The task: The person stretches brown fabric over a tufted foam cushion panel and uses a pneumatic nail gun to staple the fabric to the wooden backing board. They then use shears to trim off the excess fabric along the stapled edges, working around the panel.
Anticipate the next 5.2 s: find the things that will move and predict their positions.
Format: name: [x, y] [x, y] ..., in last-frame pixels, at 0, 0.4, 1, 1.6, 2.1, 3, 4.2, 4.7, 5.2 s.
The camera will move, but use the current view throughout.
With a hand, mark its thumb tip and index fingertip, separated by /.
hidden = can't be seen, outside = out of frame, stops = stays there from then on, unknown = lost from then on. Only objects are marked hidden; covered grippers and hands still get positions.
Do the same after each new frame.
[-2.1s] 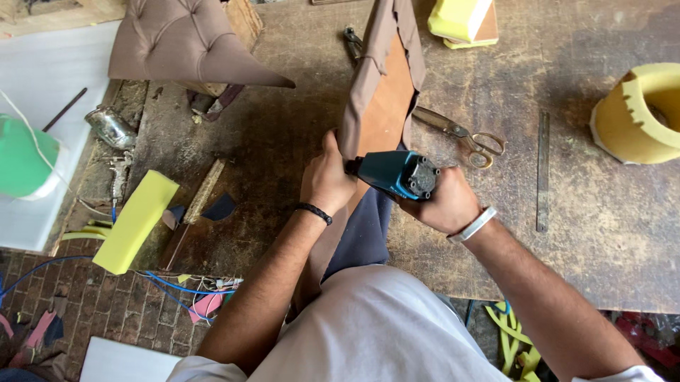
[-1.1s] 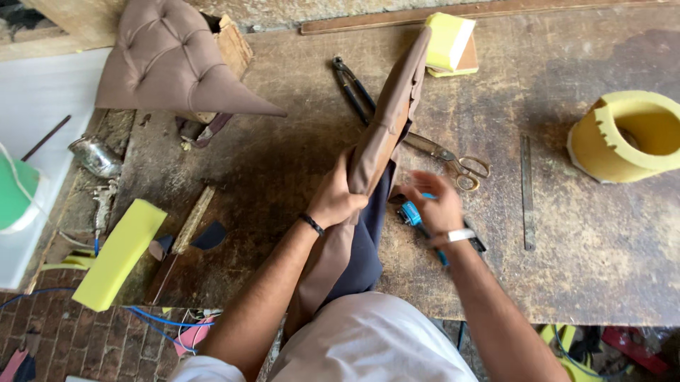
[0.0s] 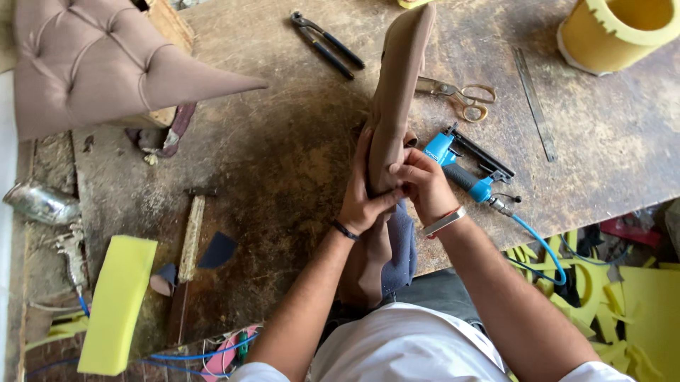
brown fabric-covered tufted panel with wooden backing: [391, 143] [387, 151] [379, 143] [387, 142] [377, 128] [374, 121] [371, 127] [364, 108] [363, 134]
blue pneumatic nail gun: [464, 164] [464, 164] [464, 164] [464, 164] [435, 145] [409, 162] [406, 201] [411, 139] [394, 210]
left hand: [404, 192]/[367, 129] [395, 206]/[367, 141] [367, 167]/[366, 119] [385, 182]/[366, 144] [370, 173]/[344, 135] [359, 172]/[331, 134] [362, 203]/[327, 165] [361, 203]/[329, 163] [355, 205]/[322, 167]
right hand: [392, 161]/[391, 160] [404, 166]/[394, 168] [394, 156]/[389, 166] [406, 167]/[413, 164] [436, 162]/[434, 143] [421, 170]/[411, 152] [419, 207]/[406, 184] [414, 150]/[414, 136] [413, 217]/[395, 191]

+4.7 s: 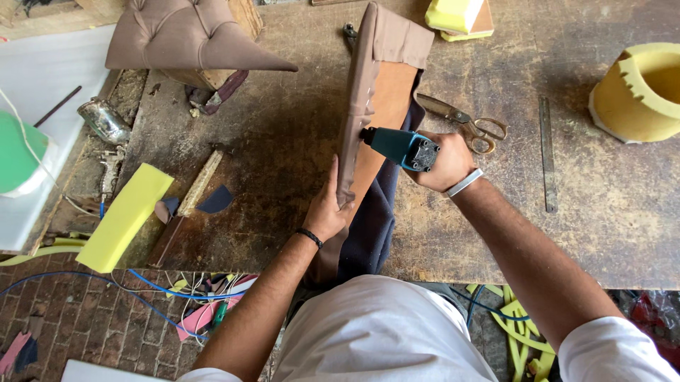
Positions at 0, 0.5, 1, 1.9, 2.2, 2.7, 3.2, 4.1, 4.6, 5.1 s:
brown fabric-covered tufted panel with wooden backing: [377, 117] [371, 140] [376, 139] [352, 206] [349, 206] [353, 207] [362, 209] [357, 203] [349, 206] [345, 203]
blue pneumatic nail gun: [404, 149] [376, 215] [414, 190] [515, 208] stops
left hand: [352, 204]/[332, 156] [348, 205]/[326, 159] [349, 205]/[325, 163] [306, 273]/[321, 240] [341, 257]/[342, 224] [333, 187]/[309, 156] [355, 157]/[347, 160] [347, 183]/[338, 165] [360, 228]/[350, 199] [318, 214]/[290, 191]
right hand: [408, 163]/[412, 150] [394, 229]/[385, 199] [417, 209]/[420, 189] [438, 230]/[444, 210] [379, 255]/[391, 213] [382, 257]/[395, 215] [367, 242]/[368, 196] [396, 212]/[397, 183] [385, 162]/[394, 124] [386, 157]/[403, 136]

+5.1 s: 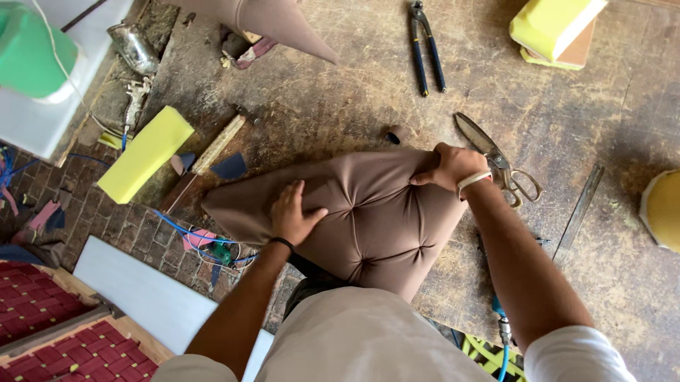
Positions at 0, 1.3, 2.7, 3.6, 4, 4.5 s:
brown fabric-covered tufted panel with wooden backing: [356, 212] [356, 170] [396, 211] [401, 197] stops
blue pneumatic nail gun: [499, 302] [535, 268] [551, 274] stops
left hand: [327, 213]/[306, 181] [311, 228]/[296, 178] [352, 271]/[363, 248] [430, 288]/[450, 274] [426, 293]/[444, 277] [466, 281]/[448, 279]
right hand: [411, 184]/[438, 162] [477, 280]/[519, 253] [431, 320]/[424, 313] [492, 317]/[501, 313] [472, 306]/[472, 302] [477, 306]/[476, 306]

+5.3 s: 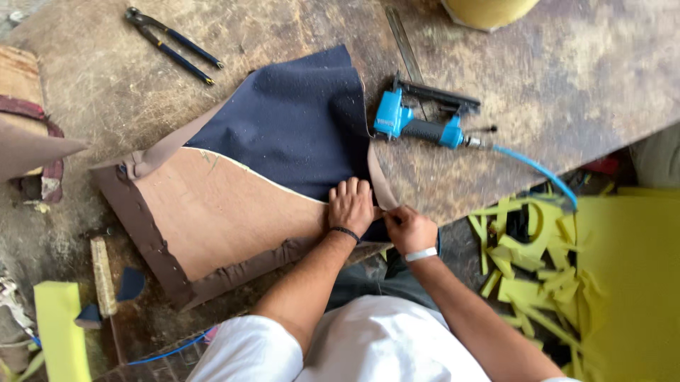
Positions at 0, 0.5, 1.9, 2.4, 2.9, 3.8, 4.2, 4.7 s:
blue pneumatic nail gun: [423, 117] [423, 117] [411, 238] [437, 217] [458, 178] [458, 178] [458, 178] [458, 168]
left hand: [370, 191]/[365, 190] [396, 220]/[392, 208] [391, 220]/[388, 208] [389, 221]/[392, 205] [381, 223]/[385, 197] [390, 216]/[381, 194] [379, 220]/[373, 211] [389, 198]/[383, 198]
right hand: [386, 210]/[392, 211] [382, 242]/[386, 223] [409, 265]/[418, 265] [426, 237]/[442, 228] [421, 209]/[413, 211] [393, 231]/[392, 248] [379, 197]/[378, 209] [434, 191]/[466, 168]

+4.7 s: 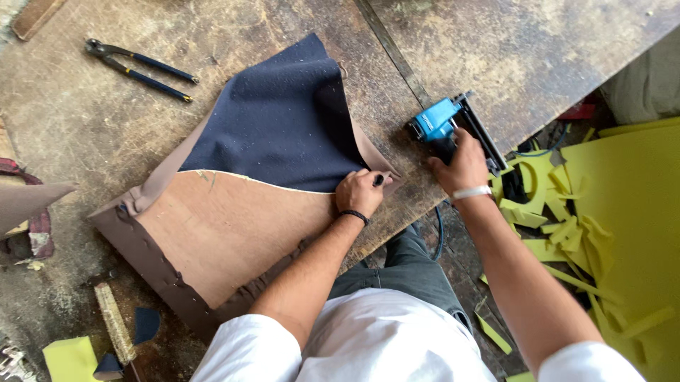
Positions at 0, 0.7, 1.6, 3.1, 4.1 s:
brown fabric-covered tufted panel with wooden backing: [253, 180] [252, 180] [258, 179] [247, 174] [268, 174]
blue pneumatic nail gun: [452, 129] [428, 203] [419, 198] [452, 143] [394, 233]
left hand: [389, 176]/[383, 178] [387, 173]/[380, 174] [365, 226]/[343, 205] [350, 167]/[341, 174] [367, 187]/[357, 197]
right hand: [432, 159]/[458, 129] [424, 223]/[435, 219] [415, 218]/[427, 211] [429, 167]/[461, 127] [394, 250]/[404, 247]

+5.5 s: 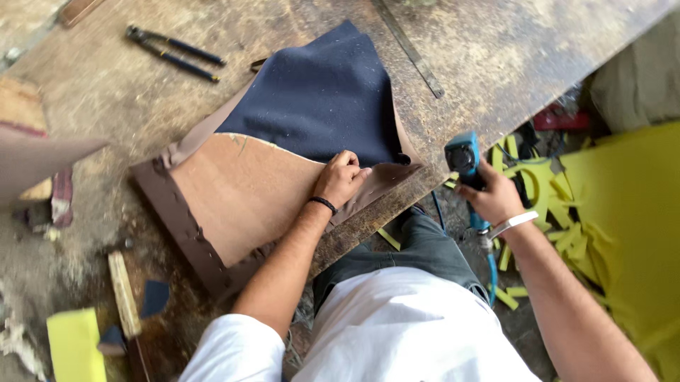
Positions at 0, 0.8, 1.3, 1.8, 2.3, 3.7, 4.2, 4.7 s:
brown fabric-covered tufted panel with wooden backing: [282, 154] [275, 152] [278, 160] [280, 154] [279, 152] [268, 141] stops
blue pneumatic nail gun: [467, 170] [391, 207] [384, 218] [420, 206] [412, 205] [447, 88] stops
left hand: [371, 172]/[361, 176] [355, 190]/[346, 187] [357, 190]/[352, 186] [356, 190]/[352, 185] [353, 191]/[350, 188] [326, 249]/[308, 233] [218, 189]/[211, 182] [175, 237]/[173, 232]
right hand: [459, 189]/[467, 170] [391, 228]/[399, 218] [381, 242]/[394, 235] [409, 230]/[417, 225] [405, 226]/[412, 227] [379, 111]/[376, 96] [284, 174]/[280, 165] [247, 213]/[244, 206]

